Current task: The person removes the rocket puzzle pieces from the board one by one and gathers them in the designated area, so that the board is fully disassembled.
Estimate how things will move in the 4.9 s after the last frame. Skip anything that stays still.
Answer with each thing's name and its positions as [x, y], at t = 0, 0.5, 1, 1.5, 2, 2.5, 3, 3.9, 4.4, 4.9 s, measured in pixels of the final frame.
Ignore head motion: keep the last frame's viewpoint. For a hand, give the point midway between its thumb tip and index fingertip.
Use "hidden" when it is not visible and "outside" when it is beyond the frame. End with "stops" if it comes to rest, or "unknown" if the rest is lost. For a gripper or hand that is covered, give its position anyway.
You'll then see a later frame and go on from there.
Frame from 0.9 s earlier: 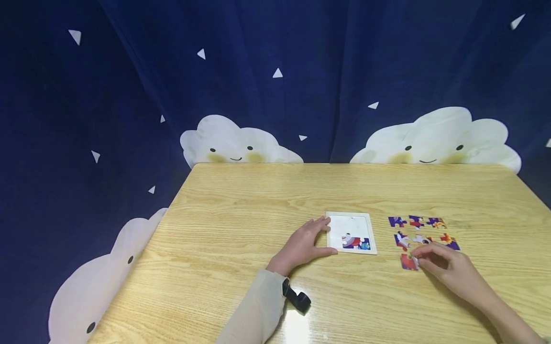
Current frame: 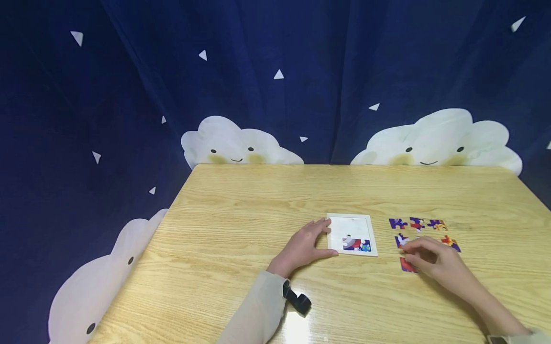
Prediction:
white and purple puzzle piece: [350, 243] [350, 243] [350, 243] [349, 243] [349, 242] [350, 243] [350, 243] [360, 245] [377, 250] [396, 253]
right hand: [405, 254] [379, 246] [356, 242] [352, 242] [351, 241] [352, 241] [355, 241] [363, 240] [381, 243] [399, 247]

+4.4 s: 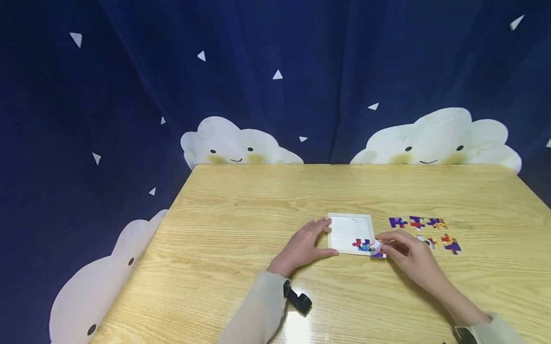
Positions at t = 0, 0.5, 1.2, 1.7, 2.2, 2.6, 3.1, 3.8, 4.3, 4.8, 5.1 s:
white and purple puzzle piece: [377, 249] [396, 252] [422, 257] [434, 259] [436, 261] stops
right hand: [381, 243] [399, 246] [425, 250] [435, 252] [438, 252] [438, 253] [437, 254] [438, 253] [426, 250] [396, 246] [381, 244]

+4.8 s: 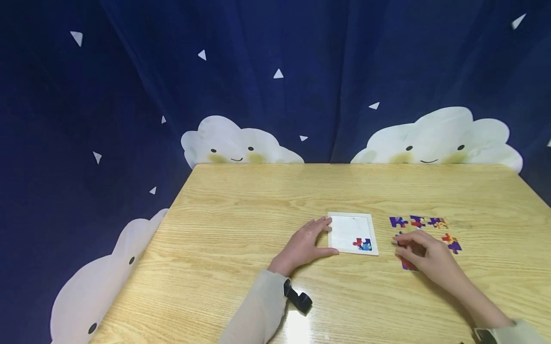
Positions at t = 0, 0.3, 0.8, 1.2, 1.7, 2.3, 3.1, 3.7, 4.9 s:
red and blue corner puzzle piece: [363, 245] [363, 245] [363, 244] [363, 244] [363, 243] [365, 247] [366, 244] [379, 243] [436, 254]
right hand: [397, 246] [382, 243] [365, 243] [363, 242] [363, 243] [367, 247] [370, 239] [383, 238] [441, 247]

